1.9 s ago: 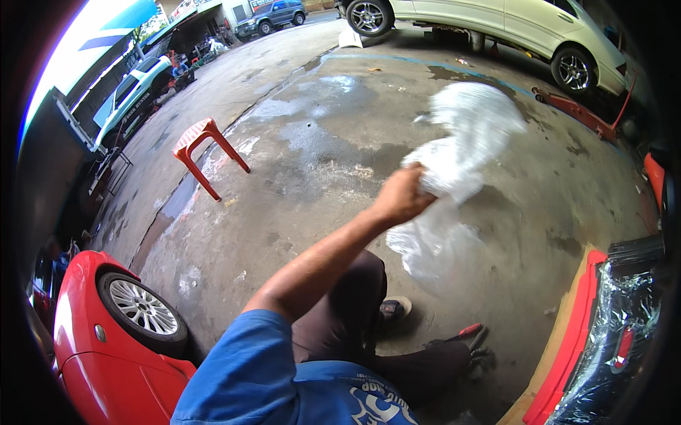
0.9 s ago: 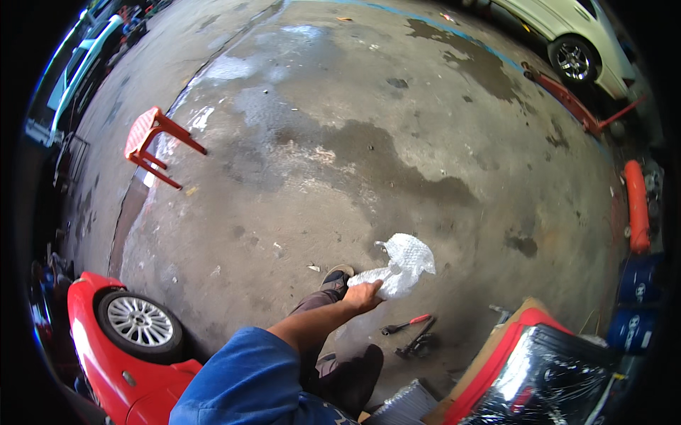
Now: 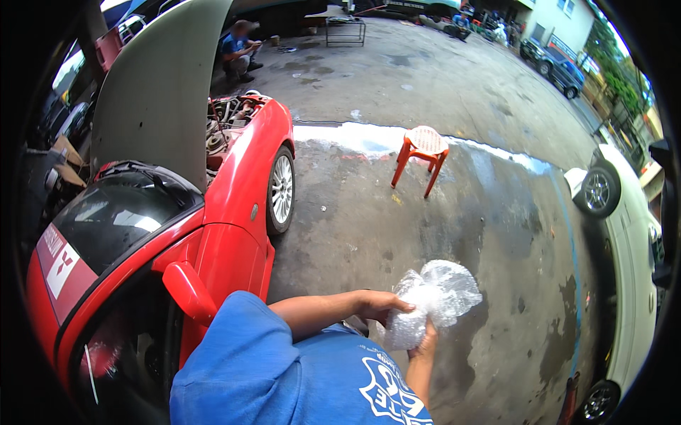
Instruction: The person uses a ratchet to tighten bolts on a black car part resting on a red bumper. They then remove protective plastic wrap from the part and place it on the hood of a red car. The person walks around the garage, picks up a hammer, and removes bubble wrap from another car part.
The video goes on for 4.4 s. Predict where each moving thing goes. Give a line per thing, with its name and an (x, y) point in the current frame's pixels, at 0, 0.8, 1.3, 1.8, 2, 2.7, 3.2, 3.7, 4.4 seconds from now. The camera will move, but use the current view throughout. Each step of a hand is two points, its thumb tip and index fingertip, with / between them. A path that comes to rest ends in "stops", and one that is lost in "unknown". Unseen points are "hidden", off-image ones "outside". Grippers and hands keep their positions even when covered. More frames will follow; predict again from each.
white bubble wrap sheet: (431, 301) (346, 181) (354, 154) (381, 153) (377, 145) (297, 94) (289, 95) (316, 98) (276, 68)
left hand: (414, 308)/(415, 321) (342, 167)/(341, 166) (362, 135)/(356, 143) (318, 192)/(312, 201) (311, 165)/(307, 173) (292, 54)/(292, 56) (294, 46)/(294, 50) (280, 63)/(282, 67) (303, 73)/(306, 74)
right hand: (427, 315)/(422, 306) (360, 160)/(371, 170) (378, 124)/(376, 127) (384, 120)/(384, 122) (376, 107)/(374, 111) (301, 55)/(300, 59) (300, 45)/(302, 47) (318, 55)/(320, 60) (281, 32)/(284, 38)

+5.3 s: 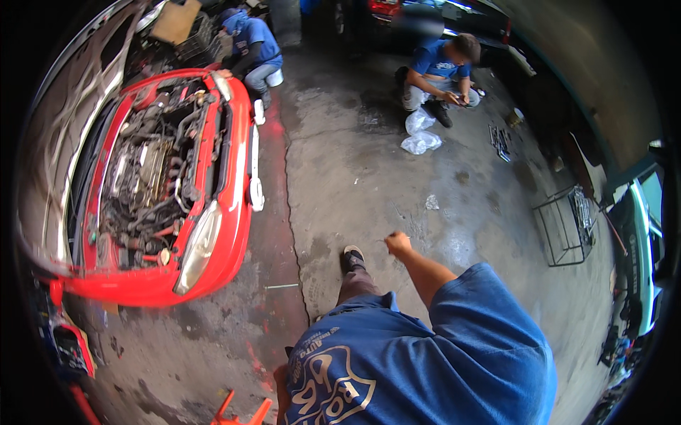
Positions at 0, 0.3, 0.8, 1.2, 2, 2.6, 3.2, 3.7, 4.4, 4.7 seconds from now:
left hand: (287, 358)/(287, 359) (315, 400)/(318, 399) (320, 376)/(318, 376) (255, 383)/(259, 382) (153, 362)/(157, 363) (179, 418)/(178, 415) (106, 391)/(109, 391) (108, 387)/(109, 386) (103, 382)/(103, 383) (101, 371)/(102, 372)
right hand: (387, 238)/(388, 239) (363, 286)/(368, 282) (252, 289)/(255, 287) (253, 290)/(258, 287) (188, 328)/(192, 327) (103, 321)/(105, 320) (107, 325)/(108, 325) (76, 324)/(77, 323) (121, 382)/(127, 385) (106, 374)/(110, 374)

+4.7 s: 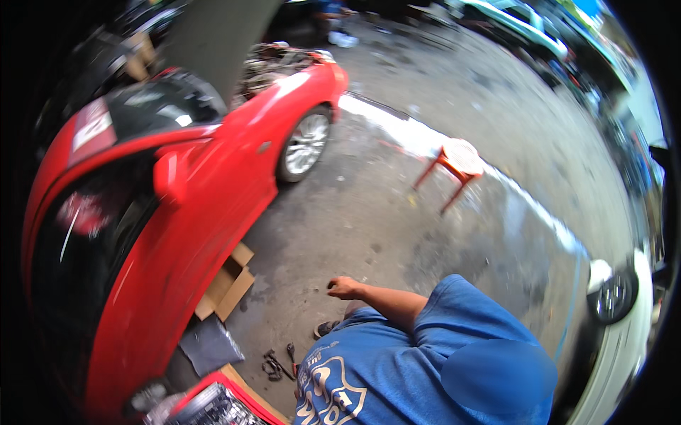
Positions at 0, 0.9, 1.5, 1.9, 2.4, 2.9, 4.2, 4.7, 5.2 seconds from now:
left hand: (303, 381)/(305, 382) (414, 255)/(408, 257) (513, 191)/(510, 194) (536, 201)/(531, 201) (567, 188)/(564, 188) (584, 192)/(580, 193) (613, 209)/(610, 209) (620, 231)/(618, 230) (621, 240)/(620, 238)
right hand: (328, 294)/(331, 291) (487, 282)/(484, 284) (528, 303)/(525, 304) (576, 252)/(573, 254) (574, 262)/(572, 262) (593, 246)/(591, 249) (620, 242)/(619, 243) (619, 257)/(618, 259) (602, 282)/(601, 282)

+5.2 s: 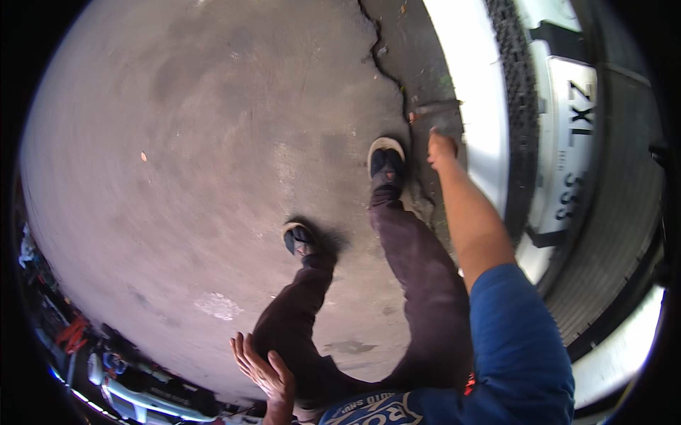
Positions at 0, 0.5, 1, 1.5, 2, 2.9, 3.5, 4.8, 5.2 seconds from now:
black rubber mallet: (442, 107) (456, 113) (293, 154) outside outside (433, 420) (457, 410) (520, 372) (533, 362)
left hand: (273, 351)/(247, 338) (270, 345)/(252, 330) (291, 363)/(275, 348) outside outside (427, 408)/(423, 408) (453, 408)/(452, 407) (517, 371)/(517, 371) (531, 360)/(531, 361)
right hand: (430, 127)/(433, 144) (437, 102)/(439, 107) (304, 207)/(315, 216) outside (239, 411)/(234, 390) (329, 418)/(325, 415) (376, 413)/(373, 410) (468, 393)/(465, 390) (481, 382)/(479, 381)

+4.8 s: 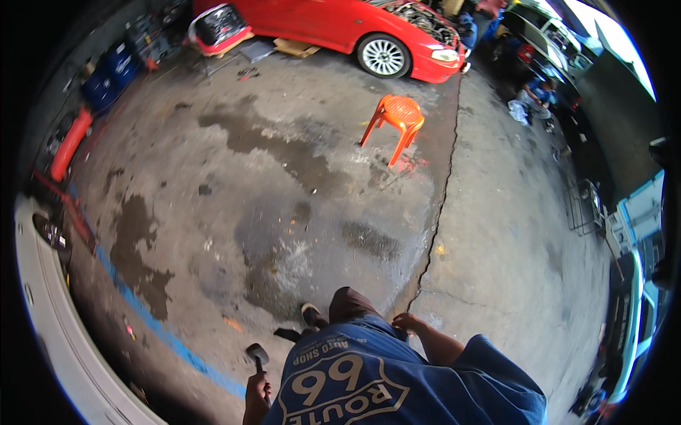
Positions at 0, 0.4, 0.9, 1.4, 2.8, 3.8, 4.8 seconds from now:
black rubber mallet: (259, 363) (221, 279) (187, 201) (172, 147) (214, 59) (263, 47) (262, 90)
left hand: (265, 372)/(266, 379) (226, 283)/(225, 291) (213, 211)/(211, 218) (173, 148)/(170, 153) (212, 58)/(209, 59) (263, 45)/(267, 43) (267, 84)/(271, 86)
right hand: (393, 323)/(394, 322) (365, 248)/(366, 254) (275, 126)/(277, 127) (276, 107)/(279, 111) (271, 56)/(273, 60) (278, 24)/(279, 27) (263, 60)/(263, 62)

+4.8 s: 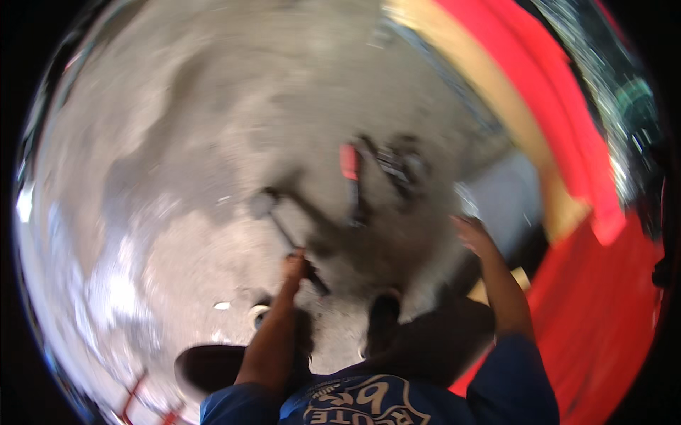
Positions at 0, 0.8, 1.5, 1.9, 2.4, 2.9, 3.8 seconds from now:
clear air-column packaging bag: (500, 200) (499, 200) (470, 223) (389, 251) (309, 301) (321, 313) (275, 303)
left hand: (307, 247)/(305, 255) (312, 278)/(308, 281) (365, 257)/(368, 251) (362, 213)/(349, 198) (342, 188)/(344, 170) (362, 194)/(354, 186) (51, 170)/(106, 135)
right hand: (457, 223)/(457, 220) (471, 218)/(488, 208) (475, 234)/(479, 231) (442, 241)/(446, 244) (340, 339)/(352, 340) (345, 349)/(346, 346) (441, 213)/(443, 205)

